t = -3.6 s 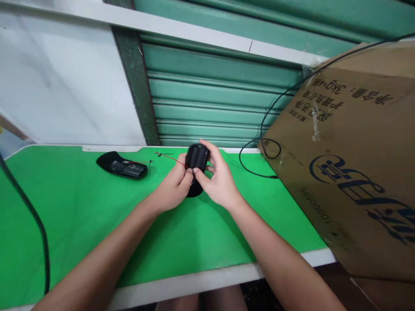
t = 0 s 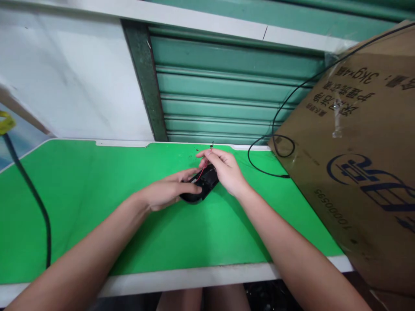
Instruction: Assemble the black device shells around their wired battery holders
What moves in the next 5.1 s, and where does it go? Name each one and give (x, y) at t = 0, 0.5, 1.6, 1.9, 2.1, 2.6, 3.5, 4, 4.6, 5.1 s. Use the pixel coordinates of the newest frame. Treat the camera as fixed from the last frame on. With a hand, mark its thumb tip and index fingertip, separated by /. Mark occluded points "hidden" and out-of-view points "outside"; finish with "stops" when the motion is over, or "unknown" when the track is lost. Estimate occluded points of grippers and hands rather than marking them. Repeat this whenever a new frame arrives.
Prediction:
black device shell with wired battery holder: (200, 185) (202, 208) (197, 180) (195, 177) (193, 175) (192, 176) (189, 176) (192, 175) (198, 173) (196, 175)
left hand: (204, 190)/(211, 174) (218, 191)/(215, 198) (197, 165)/(207, 158) (194, 161)/(205, 155) (190, 158)/(201, 155) (192, 158)/(203, 157) (188, 158)/(201, 154) (193, 172)/(203, 154) (197, 169)/(200, 150) (197, 171)/(200, 153)
right hand: (203, 150)/(197, 158) (192, 176)/(185, 183) (197, 162)/(205, 161) (199, 166)/(193, 164) (198, 171)/(186, 170) (199, 170)/(189, 154) (197, 172)/(189, 169) (197, 174)/(189, 173) (198, 174)/(199, 143) (195, 176)/(199, 148)

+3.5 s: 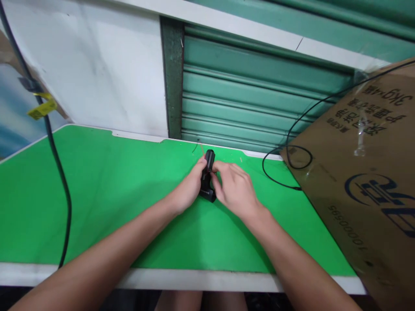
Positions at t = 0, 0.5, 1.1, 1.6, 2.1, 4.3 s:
black device shell with wired battery holder: (207, 176) (210, 176) (216, 174) (215, 176) (215, 172) hidden
left hand: (207, 158)/(218, 156) (212, 172)/(221, 156) (217, 170)/(218, 152) (216, 172)/(218, 154) (215, 176)/(220, 156) (221, 180)/(217, 188)
right hand: (215, 173)/(207, 169) (215, 175)/(208, 173) (217, 175)/(220, 145) (214, 177)/(220, 149) (212, 175)/(221, 146) (244, 299)/(243, 286)

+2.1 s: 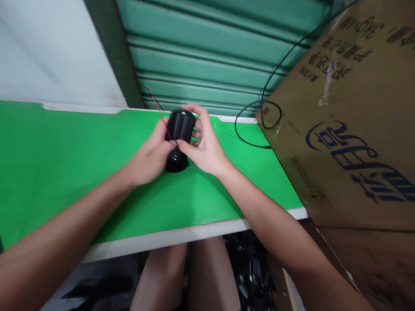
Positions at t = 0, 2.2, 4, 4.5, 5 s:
left hand: (178, 144)/(183, 122) (189, 149)/(188, 159) unknown
right hand: (175, 143)/(180, 108) (224, 243)/(224, 234) (203, 235)/(210, 219) (205, 231)/(212, 215) (219, 282)/(204, 263)

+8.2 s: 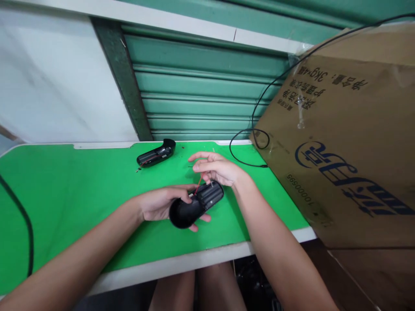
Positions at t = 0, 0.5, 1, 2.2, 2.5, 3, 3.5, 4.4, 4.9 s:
black device shell with wired battery holder: (196, 204) (190, 194) (179, 183) (176, 176) (175, 176) (174, 174) (177, 172) stops
left hand: (195, 202)/(209, 194) (193, 173)/(207, 185) (181, 163)/(189, 169) (174, 162)/(188, 156) (175, 164)/(187, 157) (175, 162)/(187, 157) (180, 172)/(182, 155) stops
right hand: (192, 171)/(189, 162) (199, 147)/(200, 152) (182, 159)/(190, 161) (184, 171)/(178, 153) (185, 171)/(179, 155) (184, 170)/(175, 161) (184, 171)/(179, 161) (182, 174)/(180, 145) (180, 174)/(179, 146)

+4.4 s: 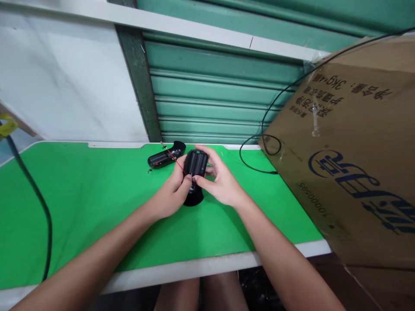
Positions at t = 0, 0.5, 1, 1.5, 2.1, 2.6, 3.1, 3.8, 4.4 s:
black device shell with wired battery holder: (194, 177) (192, 177) (193, 178) (195, 179) (213, 168) stops
black device shell with wired battery holder: (167, 155) (167, 155) (167, 155) (167, 155) (167, 156) (166, 155) (180, 154) (198, 200) (189, 188)
left hand: (194, 173)/(195, 155) (194, 174)/(195, 156) (193, 172)/(196, 158) (200, 175)/(196, 151) (163, 155)/(159, 152) (168, 161)/(168, 156) (188, 165)/(184, 152) (185, 172)/(204, 184) (193, 168)/(201, 177)
right hand: (194, 177)/(193, 148) (192, 177)/(192, 149) (192, 178)/(192, 150) (197, 166)/(192, 149) (214, 156)/(215, 150) (218, 152)/(216, 150) (201, 164)/(199, 161) (204, 162)/(204, 152) (202, 162)/(204, 165)

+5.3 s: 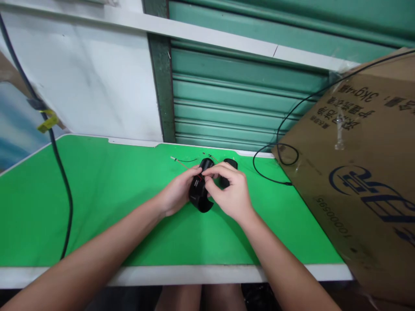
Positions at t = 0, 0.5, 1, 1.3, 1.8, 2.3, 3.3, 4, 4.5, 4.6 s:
black device shell with wired battery holder: (202, 185) (199, 182) (203, 184) (202, 180) (201, 181) (202, 181) (199, 176) (205, 180) stops
left hand: (206, 169)/(213, 171) (206, 166)/(208, 167) (211, 191)/(212, 168) (206, 182)/(210, 165) (205, 182)/(210, 164) (205, 182)/(210, 163) (203, 184)/(208, 166) (206, 179)/(212, 156) stops
right hand: (209, 176)/(201, 177) (204, 174)/(203, 171) (207, 172)/(206, 170) (209, 177)/(205, 174) (208, 178)/(207, 164) (208, 177)/(206, 169) (204, 177)/(198, 183) (209, 177)/(210, 148) stops

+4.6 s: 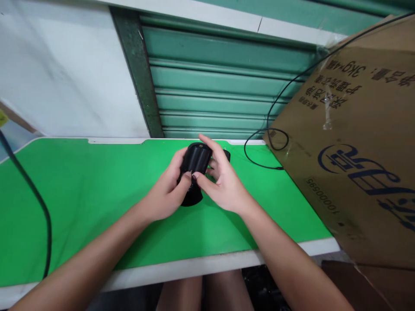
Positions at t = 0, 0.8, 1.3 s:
right hand: (194, 173)/(197, 137) (194, 175)/(197, 142) (198, 162)/(197, 141)

